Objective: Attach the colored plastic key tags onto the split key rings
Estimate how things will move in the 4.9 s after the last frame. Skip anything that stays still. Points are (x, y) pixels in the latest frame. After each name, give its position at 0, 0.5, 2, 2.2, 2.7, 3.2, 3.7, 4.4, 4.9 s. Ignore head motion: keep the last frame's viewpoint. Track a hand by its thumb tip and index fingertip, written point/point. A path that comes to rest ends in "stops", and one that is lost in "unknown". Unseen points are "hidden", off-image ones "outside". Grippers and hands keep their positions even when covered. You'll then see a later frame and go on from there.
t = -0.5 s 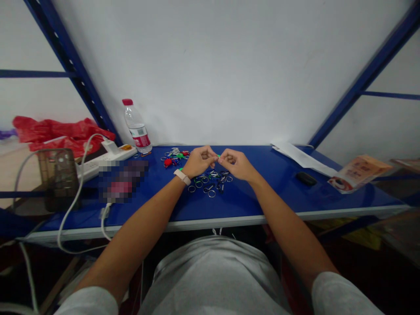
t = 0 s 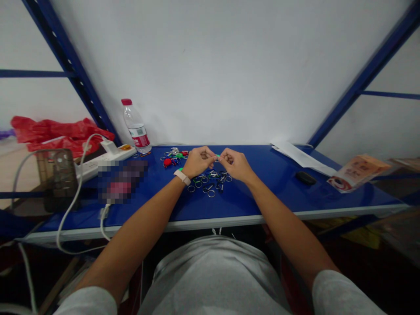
left hand: (220, 159)/(214, 158) (217, 160)/(216, 156) (218, 157)/(218, 159) (219, 156)/(216, 158) (218, 158)/(214, 159) (215, 152)/(212, 153) (212, 150)/(215, 154) (215, 149)/(210, 161) (218, 157)/(218, 155)
right hand: (218, 158)/(222, 162) (220, 157)/(224, 161) (219, 155)/(222, 159) (219, 155)/(221, 158) (219, 156)/(221, 160) (222, 156)/(224, 158) (226, 164)/(224, 165) stops

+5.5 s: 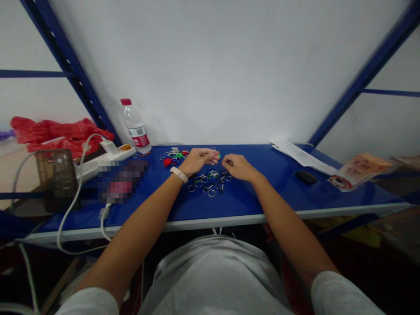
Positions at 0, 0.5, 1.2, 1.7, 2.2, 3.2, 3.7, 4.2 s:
left hand: (217, 155)/(219, 155) (217, 155)/(219, 158) (220, 160)/(219, 162) stops
right hand: (225, 164)/(224, 168) (223, 160)/(221, 161) (222, 157)/(220, 158) (220, 160)/(219, 160) (219, 160)/(220, 158) (218, 161)/(223, 161) stops

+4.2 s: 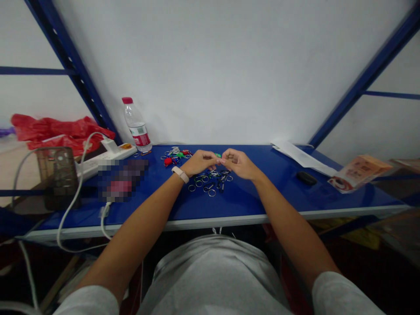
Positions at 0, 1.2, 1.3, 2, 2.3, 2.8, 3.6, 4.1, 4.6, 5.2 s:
left hand: (222, 161)/(220, 165) (219, 158)/(217, 158) (219, 158)/(217, 158) (208, 143)/(205, 146) (210, 139)/(209, 145) (198, 150)/(198, 146) (198, 140)/(198, 141) (195, 139)/(196, 134) (201, 162)/(204, 159) (206, 161)/(206, 155)

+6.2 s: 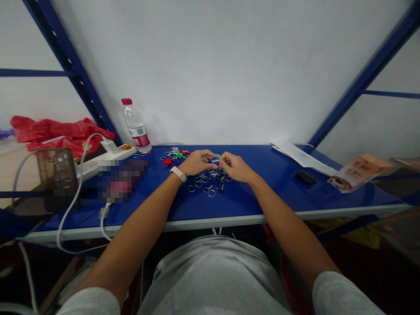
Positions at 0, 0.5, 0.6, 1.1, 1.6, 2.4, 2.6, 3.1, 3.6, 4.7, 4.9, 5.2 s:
blue plastic key tag: (214, 162) (214, 158) (214, 157) (212, 159) (211, 160) (212, 158) (214, 159) (218, 162) (219, 162) (205, 142) (198, 142) (209, 147)
left hand: (218, 169)/(218, 160) (216, 158)/(217, 160) (216, 156)/(217, 160) (212, 157)/(218, 157) (215, 153)/(216, 163) (215, 147)/(214, 166) (217, 149)/(218, 165) (221, 162)/(222, 162) (219, 168)/(223, 158) (205, 142)/(202, 143) (203, 143)/(200, 142) (216, 152)/(213, 146)
right hand: (219, 162)/(220, 165) (222, 159)/(224, 161) (222, 160)/(224, 162) (220, 160)/(222, 163) (220, 159)/(221, 163) (218, 155)/(221, 160) (221, 154)/(224, 160) (222, 155)/(223, 157) (223, 153)/(224, 156) (220, 159)/(223, 160) stops

